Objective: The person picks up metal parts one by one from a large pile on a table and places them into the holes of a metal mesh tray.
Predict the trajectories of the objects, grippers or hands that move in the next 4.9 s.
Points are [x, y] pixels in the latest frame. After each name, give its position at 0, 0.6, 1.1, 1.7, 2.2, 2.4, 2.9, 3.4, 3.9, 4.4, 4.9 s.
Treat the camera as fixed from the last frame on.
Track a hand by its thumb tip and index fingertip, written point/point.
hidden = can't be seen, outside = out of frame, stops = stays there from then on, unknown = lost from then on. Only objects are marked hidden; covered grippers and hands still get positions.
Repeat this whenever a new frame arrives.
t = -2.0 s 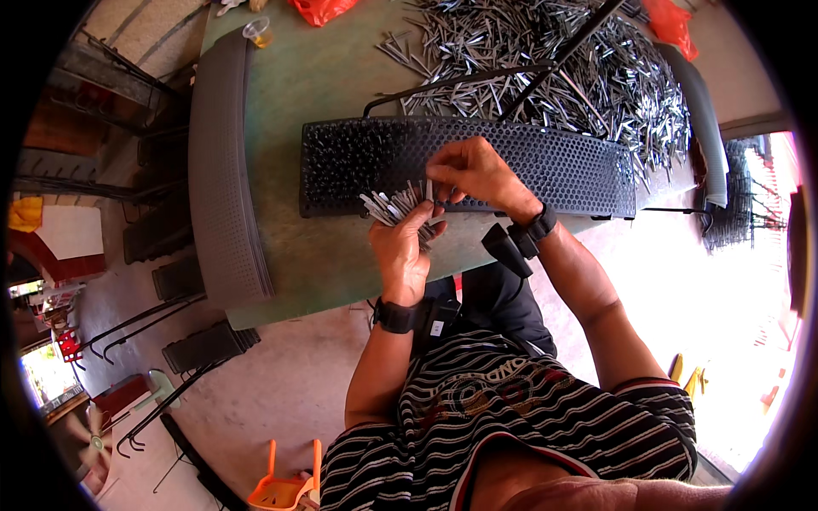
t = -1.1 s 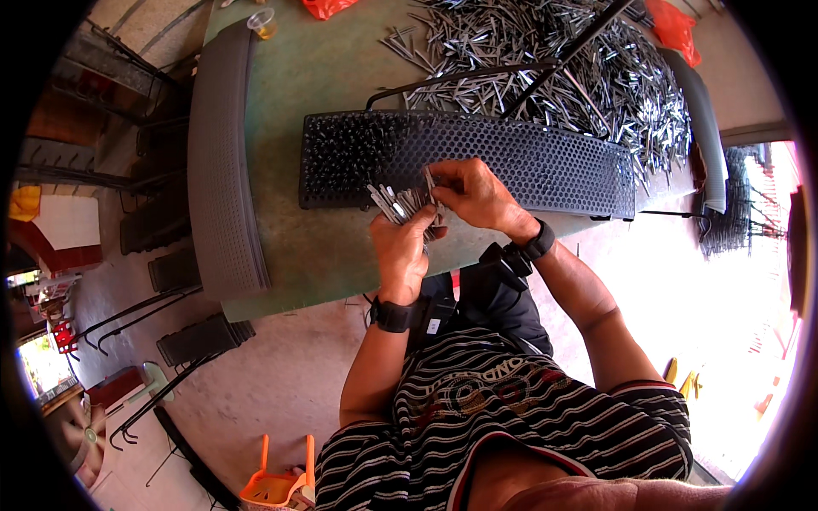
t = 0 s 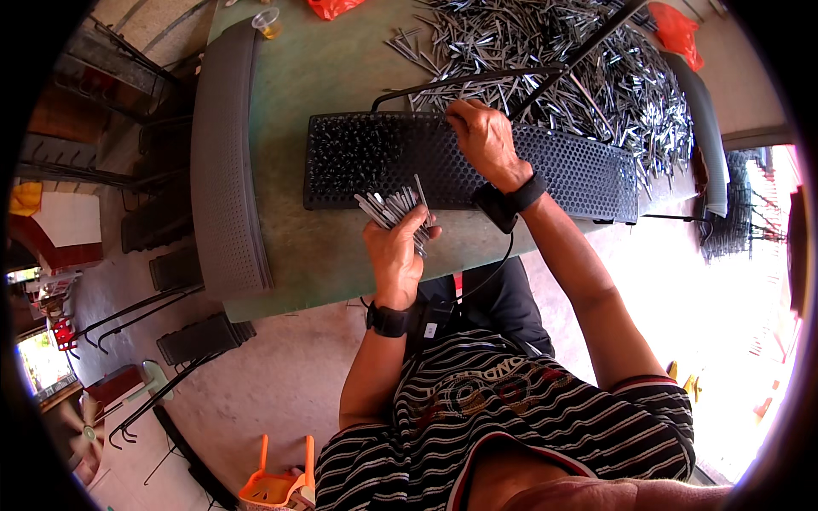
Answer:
bundle of thin metal rods: [395, 210] [398, 211] [394, 214] [392, 217] [396, 215] [394, 215] [387, 217] [388, 219] [385, 220] [390, 217] [381, 219]
left hand: [423, 206]/[416, 201] [428, 209]/[421, 198] [421, 208]/[412, 201] [418, 212]/[409, 205] [425, 210]/[416, 201] [423, 215]/[415, 207] [413, 213]/[406, 205] [415, 213]/[410, 207] [413, 213]/[406, 207] [417, 213]/[409, 200] [404, 214]/[397, 207]
right hand: [451, 115]/[457, 114] [475, 107]/[482, 100] [440, 143]/[443, 140] [440, 122]/[445, 115] [422, 179]/[424, 181] [445, 128]/[447, 120] [426, 130]/[426, 126] [437, 130]/[442, 129] [417, 136]/[426, 133] [437, 133]/[437, 130] [421, 144]/[422, 139]

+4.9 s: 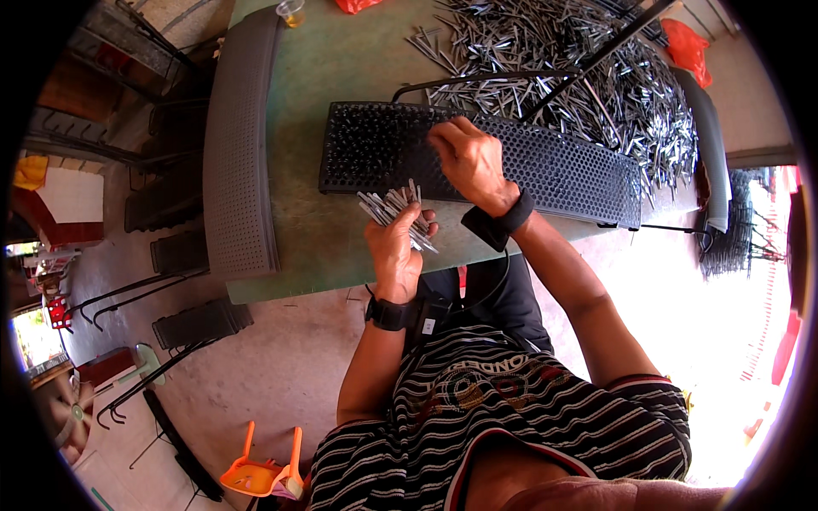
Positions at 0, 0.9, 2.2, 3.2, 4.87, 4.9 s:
bundle of thin metal rods: [394, 207] [407, 213] [343, 216] [384, 228] [380, 220] [380, 221]
left hand: [417, 203]/[410, 197] [433, 211]/[427, 202] [352, 211]/[342, 199] [405, 222]/[400, 212] [400, 215]/[394, 206] [399, 215]/[393, 206]
right hand: [437, 137]/[439, 132] [430, 188]/[428, 187] [470, 287]/[471, 283] [488, 156]/[491, 142] [424, 143]/[427, 135] [422, 144]/[425, 138]

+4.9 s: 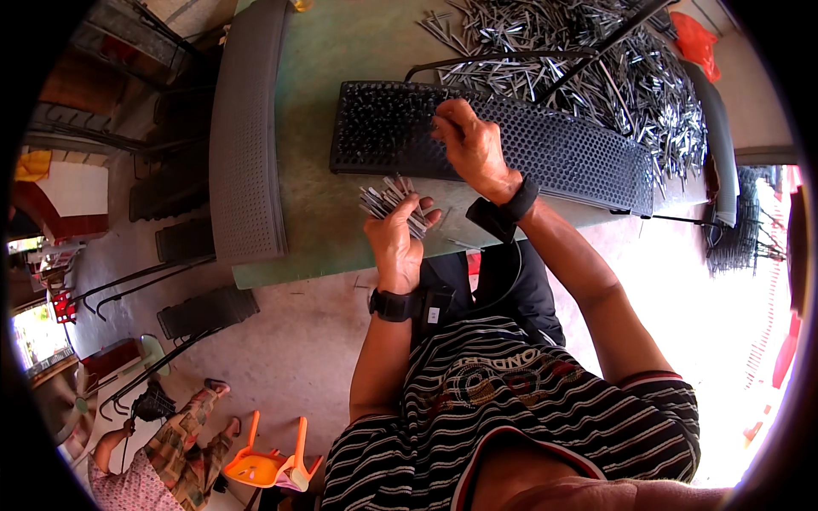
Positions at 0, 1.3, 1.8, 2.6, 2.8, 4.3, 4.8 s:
right hand: [436, 123]/[439, 116] [438, 126]/[441, 115] [427, 178]/[427, 174] [427, 135]/[427, 127] [422, 140]/[423, 134] [432, 141]/[430, 135] [418, 152]/[418, 145]

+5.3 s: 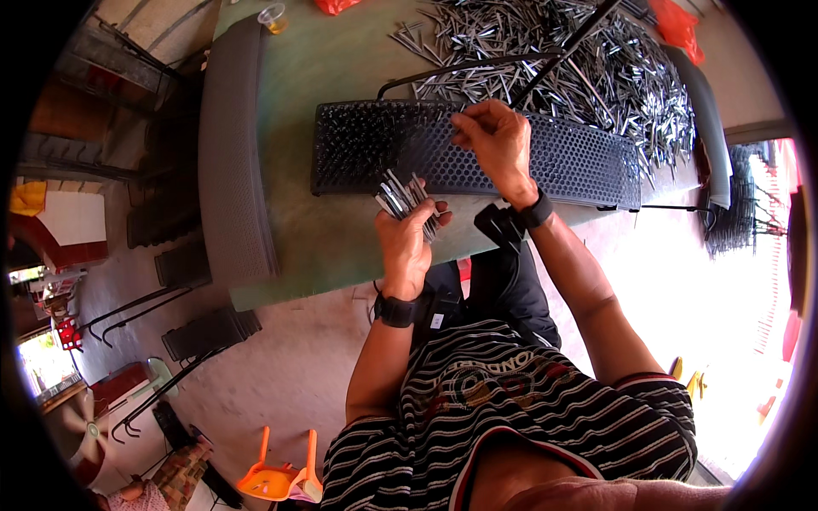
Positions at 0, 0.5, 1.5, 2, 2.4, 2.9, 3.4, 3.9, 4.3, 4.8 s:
bundle of thin metal rods: [404, 198] [405, 196] [401, 199] [401, 200] [399, 201] [400, 200] [398, 202] [400, 200] [417, 200] [421, 200]
left hand: [432, 197]/[423, 184] [430, 195]/[423, 189] [424, 196]/[416, 187] [425, 195]/[418, 186] [423, 201]/[415, 188] [424, 198]/[417, 186] [422, 202]/[413, 188] [424, 199]/[419, 189] [438, 199]/[435, 185] [440, 205]/[441, 192]
right hand: [458, 117]/[463, 118] [443, 110]/[445, 107] [442, 110]/[449, 107] [428, 169]/[435, 168] [443, 116]/[443, 110] [428, 158]/[431, 151] [433, 131]/[437, 124] [428, 156]/[436, 148] [464, 106]/[471, 101] [445, 113]/[453, 112]

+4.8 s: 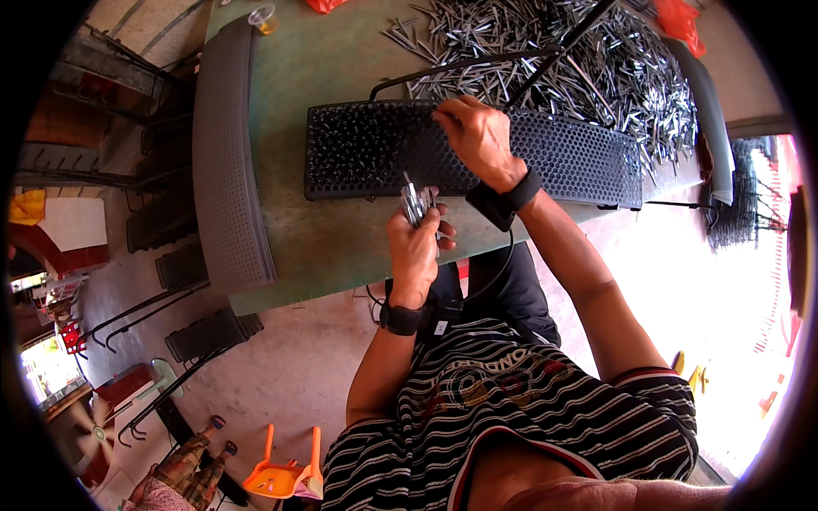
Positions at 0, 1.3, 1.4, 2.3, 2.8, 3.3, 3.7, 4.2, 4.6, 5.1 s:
bundle of thin metal rods: [417, 202] [412, 201] [414, 207] [390, 217] [382, 217] [383, 220] [380, 221] [387, 214] [376, 219] [385, 219]
left hand: [436, 207]/[437, 193] [436, 202]/[434, 192] [436, 207]/[437, 196] [409, 219]/[411, 208] [400, 218]/[401, 208] [402, 220]/[402, 209] [400, 220]/[399, 209] [410, 215]/[408, 201] [394, 217]/[396, 207] [409, 213]/[409, 203]
right hand: [440, 113]/[448, 111] [473, 102]/[477, 101] [472, 92]/[479, 90] [455, 98]/[460, 98] [450, 192]/[430, 179] [436, 126]/[437, 119] [418, 137]/[420, 130] [417, 171]/[418, 171] [420, 138]/[420, 133] [406, 200]/[407, 194]

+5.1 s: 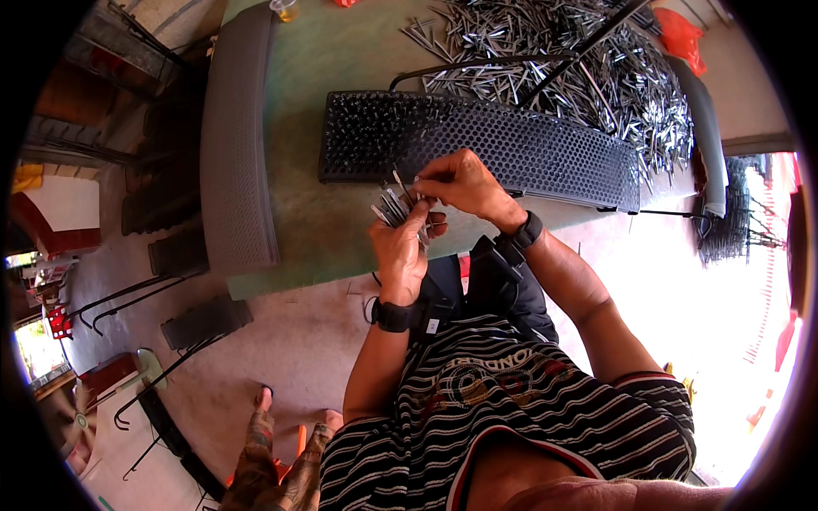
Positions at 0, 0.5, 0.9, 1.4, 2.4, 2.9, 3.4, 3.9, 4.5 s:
bundle of thin metal rods: [397, 206] [393, 210] [405, 206] [396, 214] [389, 212] [394, 207] [387, 209] [391, 210] [382, 213]
left hand: [422, 201]/[422, 192] [411, 202]/[415, 196] [427, 203]/[428, 198] [417, 212]/[417, 201] [411, 214]/[406, 200] [416, 204]/[410, 194] [406, 210]/[404, 199] [409, 207]/[407, 198] [400, 213]/[398, 203]
right hand: [420, 187]/[421, 183] [433, 135]/[439, 128] [424, 163]/[428, 157] [432, 142]/[436, 134] [426, 147]/[426, 145] [426, 176]/[429, 178] [419, 155]/[420, 148] [417, 183]/[420, 179] [434, 144]/[438, 137]

